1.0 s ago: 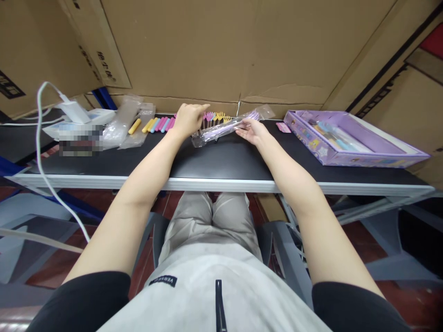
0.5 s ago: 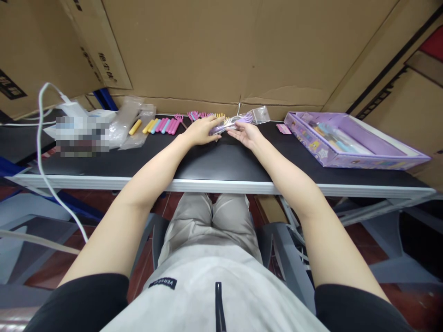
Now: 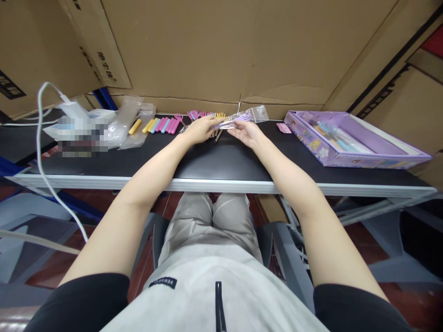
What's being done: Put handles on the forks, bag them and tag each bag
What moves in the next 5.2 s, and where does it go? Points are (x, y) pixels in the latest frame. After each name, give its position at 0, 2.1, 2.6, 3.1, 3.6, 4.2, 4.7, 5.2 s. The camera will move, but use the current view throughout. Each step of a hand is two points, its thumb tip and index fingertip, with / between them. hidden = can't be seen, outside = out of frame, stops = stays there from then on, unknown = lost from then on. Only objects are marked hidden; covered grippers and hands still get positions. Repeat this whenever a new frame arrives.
purple fork in clear plastic bag: (232, 122) (220, 124) (220, 124) (220, 124) (220, 125) (220, 126) (218, 128) (217, 130)
pink paper tag: (284, 127) (284, 127) (284, 126) (287, 123) (286, 127) (288, 125) (289, 112) (239, 114)
left hand: (214, 129)/(224, 119) (207, 128)/(218, 121) (208, 129)/(219, 121) (207, 128)/(219, 121) (207, 129)/(219, 121) (208, 129)/(218, 122) (206, 132)/(217, 127) (206, 134)/(218, 128)
right hand: (233, 122)/(232, 117) (282, 133)/(291, 128) (282, 133)/(291, 128) (283, 128)/(290, 126) (285, 130)/(289, 127) (284, 128)/(292, 124) (288, 111)/(289, 113) (240, 115)/(240, 119)

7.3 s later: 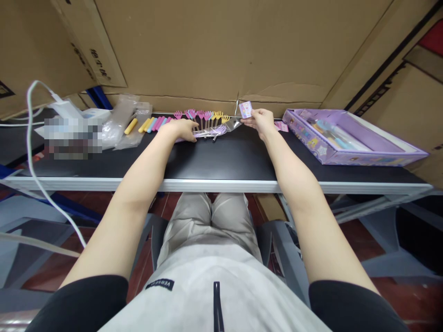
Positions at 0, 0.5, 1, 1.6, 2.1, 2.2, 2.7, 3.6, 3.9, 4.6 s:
purple fork in clear plastic bag: (204, 134) (201, 136) (195, 138) (192, 140) stops
pink paper tag: (246, 110) (245, 109) (244, 110) (239, 115) (237, 118) (236, 118) (236, 121) stops
left hand: (194, 141)/(198, 124) (214, 131)/(214, 118) (229, 119)/(231, 119) (227, 121)/(229, 124) (227, 121)/(229, 124) (228, 121)/(229, 124) (229, 121)/(230, 123) stops
right hand: (247, 110)/(250, 112) (247, 110)/(250, 111) (246, 110)/(250, 112) (244, 116)/(245, 116) (239, 120)/(244, 117) (239, 119)/(244, 116) (240, 120)/(244, 118) (239, 122)/(239, 122) stops

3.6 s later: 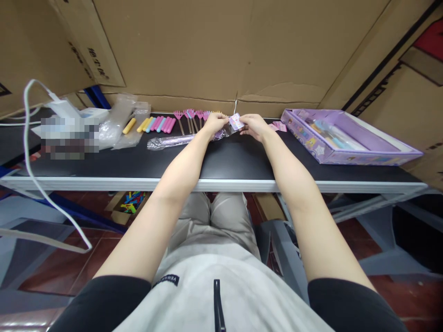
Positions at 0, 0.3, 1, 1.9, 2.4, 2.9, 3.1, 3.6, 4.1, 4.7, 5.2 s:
left hand: (228, 122)/(230, 121) (229, 121)/(231, 122) (230, 121)/(232, 122) (231, 121)/(231, 121) (231, 121)/(231, 122) (238, 137)/(237, 125) (237, 138)/(236, 127) (238, 136)/(237, 127) (236, 134)/(236, 126) (235, 134)/(235, 123) (237, 139)/(232, 119)
right hand: (237, 122)/(238, 122) (238, 123)/(240, 122) (237, 122)/(239, 122) (232, 122)/(238, 121) (234, 124)/(239, 121) (239, 122)/(241, 118) (237, 123)/(241, 120) (236, 124)/(240, 121) (235, 123)/(238, 121) (234, 108)/(238, 118) (235, 127)/(236, 126)

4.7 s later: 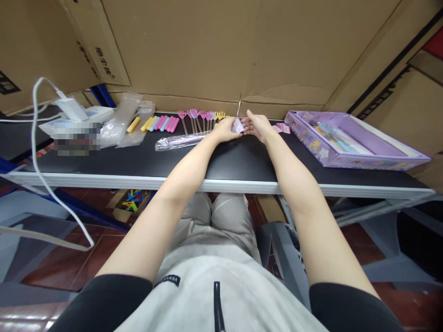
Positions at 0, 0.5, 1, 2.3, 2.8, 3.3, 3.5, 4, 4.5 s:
purple fork in clear plastic bag: (198, 139) (198, 139) (210, 136) (215, 125) (205, 119) (209, 124) (208, 122) (209, 117) (207, 118)
pink paper tag: (237, 125) (237, 127) (239, 126) (238, 101) (205, 92) (194, 105) (187, 101) (193, 96) (184, 100)
left hand: (238, 136)/(238, 124) (240, 140)/(235, 120) (224, 130)/(225, 123) (217, 129)/(215, 123) (208, 122)/(209, 115) (209, 127)/(207, 116) (210, 128)/(207, 117) (213, 129)/(212, 117) (216, 126)/(211, 116)
right hand: (238, 109)/(242, 119) (238, 128)/(240, 127) (239, 127)/(242, 123) (245, 113)/(247, 103) (235, 123)/(233, 110) (224, 122)/(222, 117) (215, 126)/(215, 122) (215, 134)/(211, 123) (217, 131)/(212, 126)

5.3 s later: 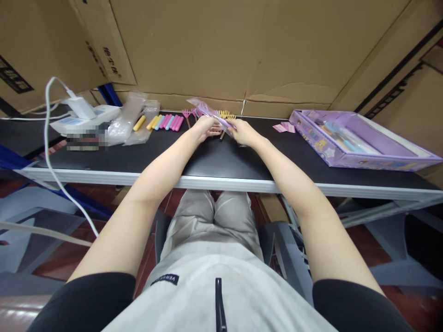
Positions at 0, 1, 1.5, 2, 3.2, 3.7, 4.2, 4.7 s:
purple fork in clear plastic bag: (215, 116) (245, 112) (241, 113) (241, 116) (324, 110) (336, 134) (337, 135) hidden
pink paper tag: (195, 101) (227, 97) (224, 99) (224, 103) (295, 99) hidden hidden hidden
left hand: (221, 126)/(220, 119) (222, 142)/(227, 136) (223, 136)/(229, 136) (221, 134)/(228, 130) stops
right hand: (226, 128)/(221, 125) (245, 115)/(246, 114) (245, 118)/(244, 116) (246, 121)/(244, 118) (339, 114)/(333, 112) (338, 143)/(336, 138) (328, 145)/(326, 146) unknown

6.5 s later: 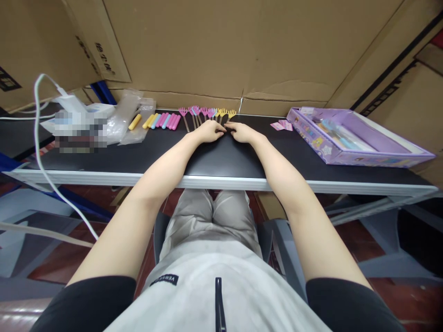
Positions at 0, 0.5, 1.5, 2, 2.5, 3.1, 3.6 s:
yellow fork with metal shaft: (229, 119) (232, 121) (245, 128) stops
left hand: (220, 133)/(227, 132) (222, 134)/(229, 135) (225, 133)/(231, 134) (197, 117)/(199, 112) (152, 114)/(140, 111) (143, 128)/(139, 119) (132, 105)/(110, 97)
right hand: (232, 133)/(221, 125) (235, 133)/(225, 128) (233, 132)/(229, 128) stops

